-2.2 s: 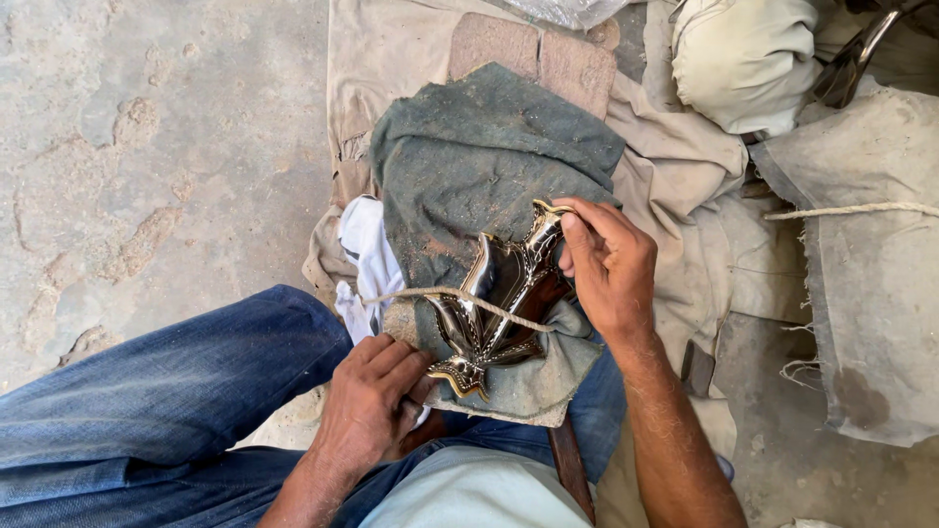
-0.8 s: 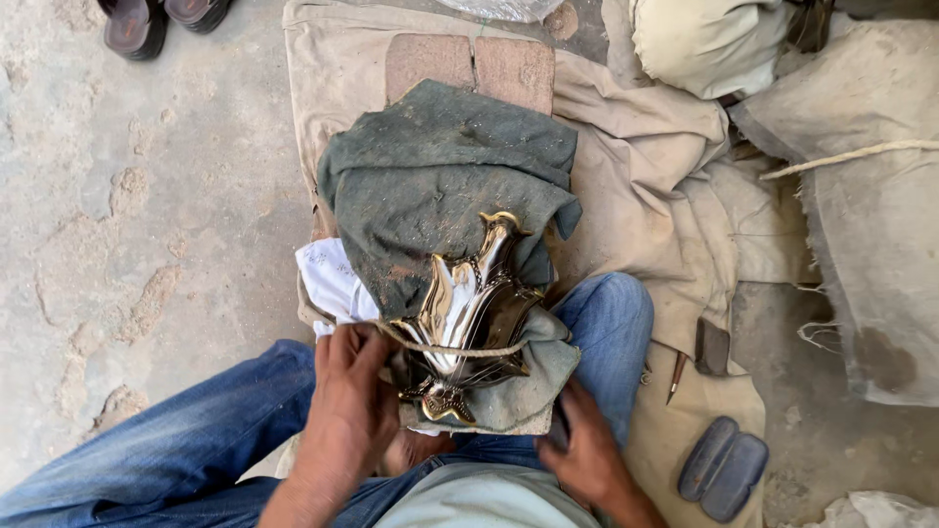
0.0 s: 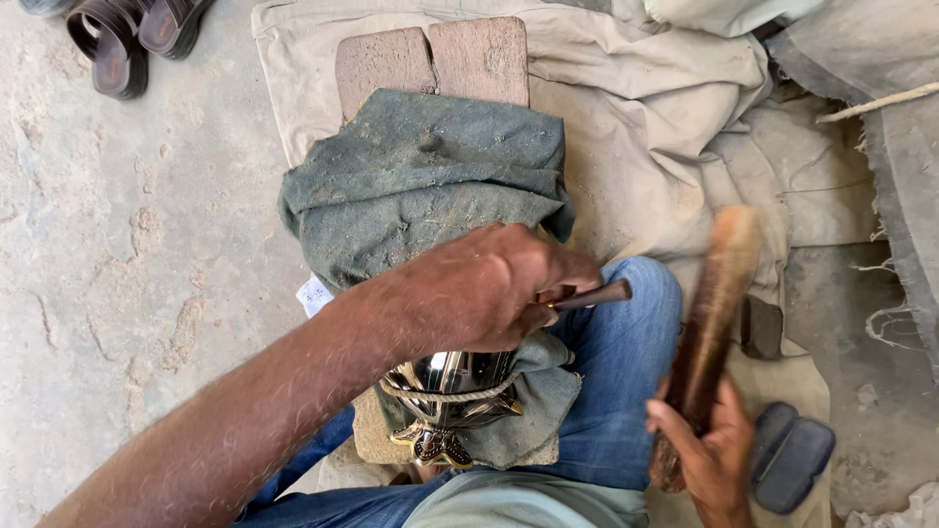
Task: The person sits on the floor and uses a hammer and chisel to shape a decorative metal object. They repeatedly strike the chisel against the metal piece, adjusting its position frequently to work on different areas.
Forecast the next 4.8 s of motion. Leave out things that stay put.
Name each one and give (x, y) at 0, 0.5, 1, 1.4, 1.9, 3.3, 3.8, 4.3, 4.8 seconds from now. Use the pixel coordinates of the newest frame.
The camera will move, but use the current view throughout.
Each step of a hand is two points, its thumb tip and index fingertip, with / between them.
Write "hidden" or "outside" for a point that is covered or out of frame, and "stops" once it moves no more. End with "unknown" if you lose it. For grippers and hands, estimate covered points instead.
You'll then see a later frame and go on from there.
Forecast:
small dark metal chisel: (587, 298) (580, 286) (590, 304) (580, 294) (581, 309) (576, 282) (574, 295) (565, 288) (564, 272)
flat wooden mallet stick: (706, 345) (746, 350) (754, 309) (799, 315) (731, 337) (721, 353) (694, 352) (652, 363) (734, 328)
left hand: (552, 313)/(591, 287) (547, 320)/(582, 279) (554, 337)/(616, 282) (556, 327)/(603, 271) (554, 336)/(606, 296) (536, 296)/(568, 277) (528, 309)/(561, 288) (526, 308)/(538, 286) (523, 294)/(558, 264)
right hand: (654, 403)/(675, 375) (661, 410)/(678, 381) (718, 375)/(733, 352) (711, 380)/(725, 366) (751, 403)/(771, 379) (635, 411)/(656, 377) (620, 398)/(641, 368) (614, 407)/(626, 376) (651, 374)/(678, 335)

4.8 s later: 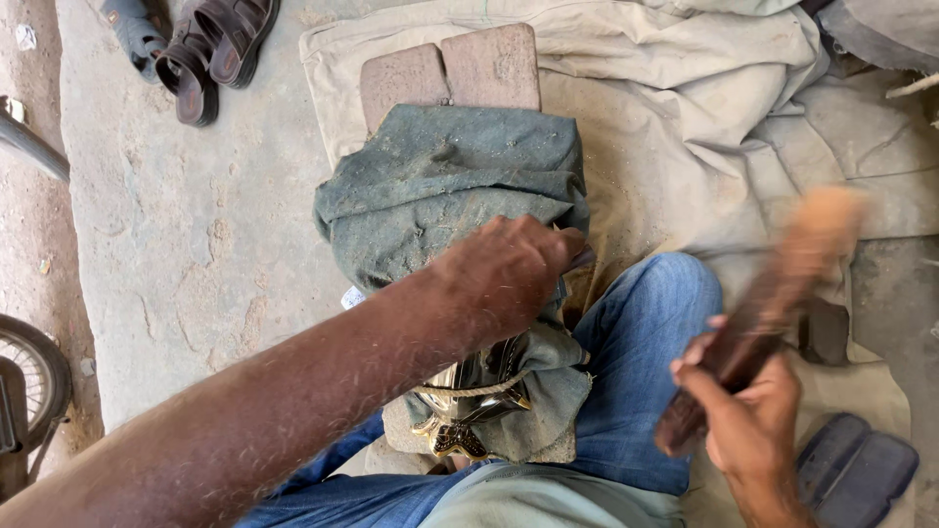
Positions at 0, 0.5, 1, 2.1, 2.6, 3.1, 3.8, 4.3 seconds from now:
small dark metal chisel: (578, 261) (575, 268) (551, 224) (425, 238) (418, 241) (427, 242) (421, 246) (476, 226)
flat wooden mallet stick: (760, 320) (748, 322) (827, 361) (488, 44) (475, 86) (499, 139) (507, 155) (683, 75)
left hand: (536, 283)/(573, 252) (532, 279)/(592, 242) (507, 264)/(546, 226) (441, 267)/(422, 235) (439, 265)/(419, 246) (447, 266)/(422, 256) (443, 265)/(418, 255) (473, 262)/(482, 197)
right hand: (680, 366)/(711, 326) (683, 372)/(709, 324) (724, 378)/(768, 359) (554, 126)/(521, 68) (560, 128)/(504, 62) (595, 135)/(530, 92) (576, 118)/(512, 87) (695, 197)/(690, 126)

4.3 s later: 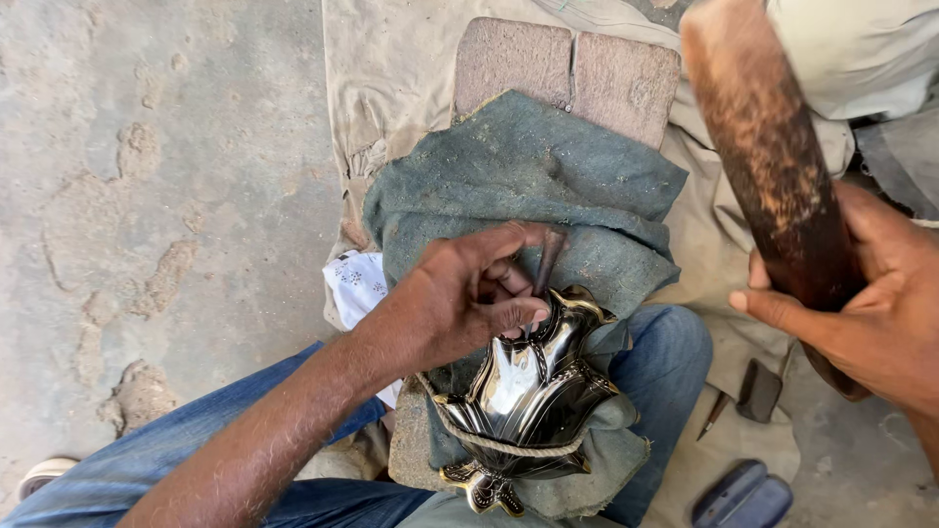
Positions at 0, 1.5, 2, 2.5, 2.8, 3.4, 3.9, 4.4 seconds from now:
small dark metal chisel: (544, 270) (510, 262) (479, 454) (446, 417) (441, 410) (454, 399) (458, 422) (462, 448)
flat wooden mallet stick: (778, 183) (864, 242) (733, 451) (721, 504) (752, 502) hidden hidden hidden
left hand: (541, 312)/(550, 237) (506, 307)/(518, 273) (482, 491)/(487, 455) (449, 450)/(443, 411) (451, 438)/(443, 397) (459, 433)/(452, 384) (474, 455)/(488, 422) (461, 482)/(454, 461)
right hand: (749, 295)/(767, 232) (803, 339)/(824, 274) (697, 482)/(711, 439) outside/(677, 477) outside/(707, 465) outside/(737, 487) outside/(797, 515) outside

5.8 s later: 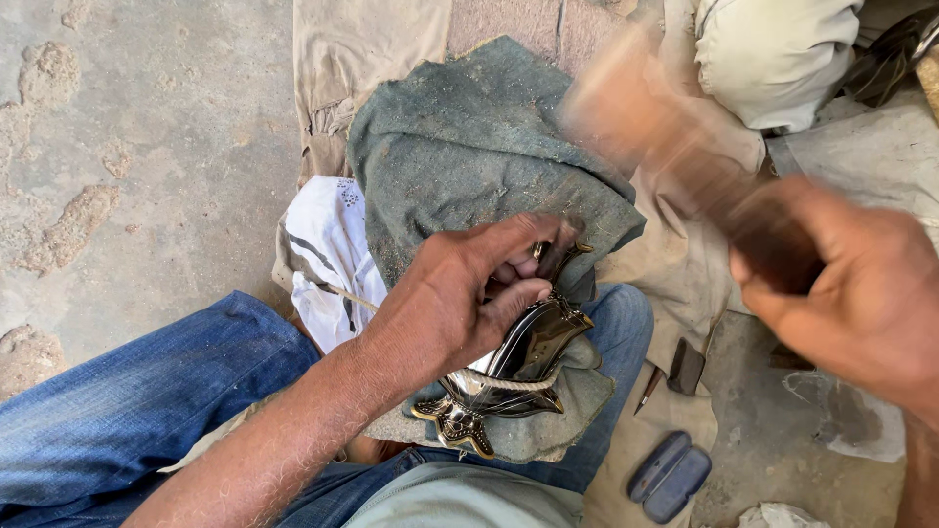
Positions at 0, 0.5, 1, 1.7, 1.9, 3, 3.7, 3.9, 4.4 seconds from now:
small dark metal chisel: (556, 255) (579, 262) (558, 246) (578, 269) (570, 264) (560, 264) (569, 272) (557, 264) (559, 265)
flat wooden mallet stick: (697, 173) (752, 254) (775, 126) (916, 285) (815, 212) (808, 191) (890, 167) (774, 161) (815, 109)
left hand: (543, 293)/(563, 231) (564, 290)/(597, 227) (555, 288)/(564, 227) (561, 300)/(585, 240) (561, 297)/(587, 232) (555, 299)/(575, 236) (554, 306)/(572, 245) (550, 302)/(563, 245) (549, 304)/(561, 237)
right hand: (740, 287)/(726, 246) (782, 325)/(782, 278) (794, 228)/(796, 180) (820, 280)/(843, 223) (822, 314)/(837, 270) (837, 267)/(844, 250) (787, 272)/(788, 219) (775, 277)/(789, 245) (779, 267)/(757, 222)

